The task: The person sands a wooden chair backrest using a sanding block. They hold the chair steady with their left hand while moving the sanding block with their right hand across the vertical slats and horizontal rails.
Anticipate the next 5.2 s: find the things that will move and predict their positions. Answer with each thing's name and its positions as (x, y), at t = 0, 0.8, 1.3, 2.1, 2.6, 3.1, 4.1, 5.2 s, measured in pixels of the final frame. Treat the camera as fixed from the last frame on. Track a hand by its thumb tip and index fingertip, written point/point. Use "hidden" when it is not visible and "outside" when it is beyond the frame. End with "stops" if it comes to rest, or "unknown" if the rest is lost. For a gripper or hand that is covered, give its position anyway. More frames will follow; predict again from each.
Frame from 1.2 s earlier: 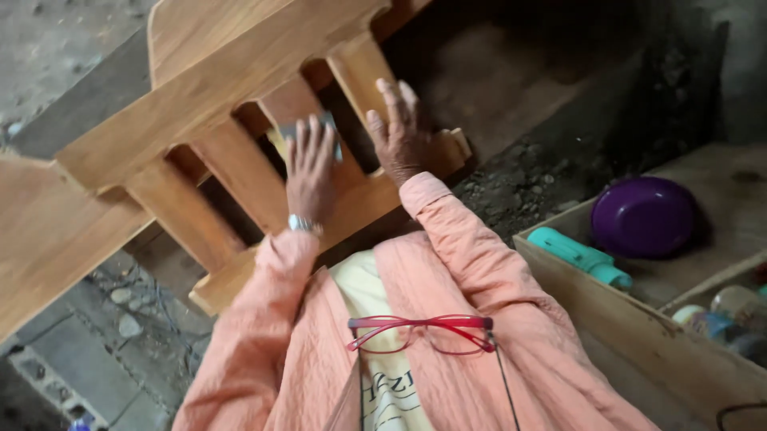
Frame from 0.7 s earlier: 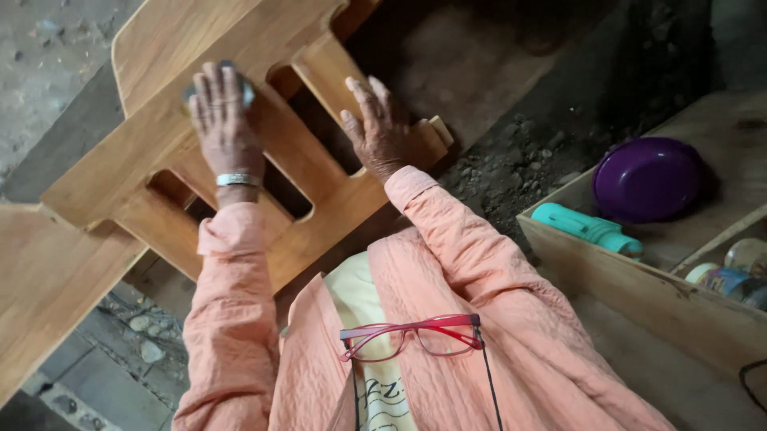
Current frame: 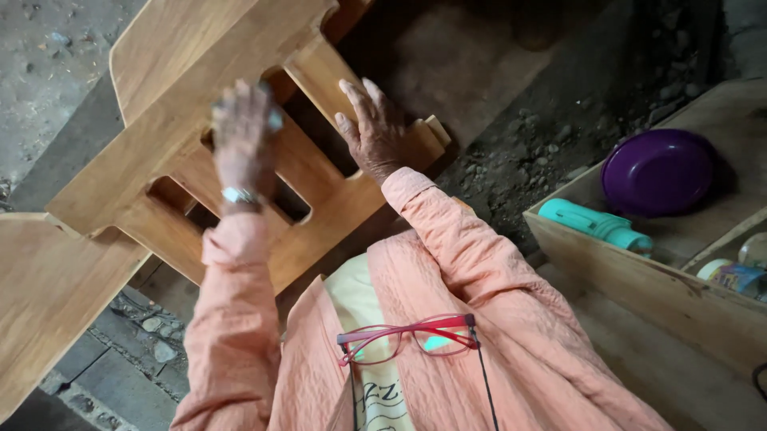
small blue-gray sanding block: (248, 116) (251, 126) (309, 217) (252, 103) (240, 124) (205, 140) (185, 155) (244, 197)
left hand: (266, 122)/(263, 91) (285, 144)/(272, 112) (315, 236)/(337, 215) (264, 127)/(269, 83) (255, 139)/(253, 101) (218, 166)/(219, 124) (201, 184)/(185, 139) (256, 217)/(252, 178)

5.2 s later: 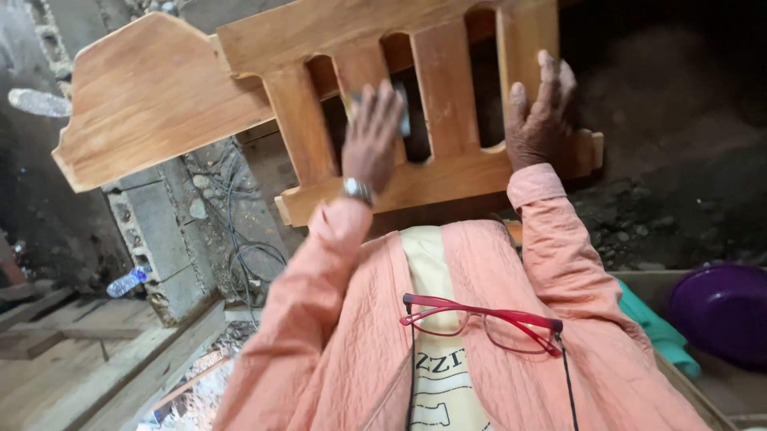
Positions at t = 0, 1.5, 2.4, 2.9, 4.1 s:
small blue-gray sanding block: (380, 110) (378, 150) (370, 162) (359, 86) (359, 204)
left hand: (377, 135)/(400, 96) (381, 163)/(394, 132) (361, 179)/(377, 150) (351, 118)/(371, 68) (394, 232)/(370, 194)

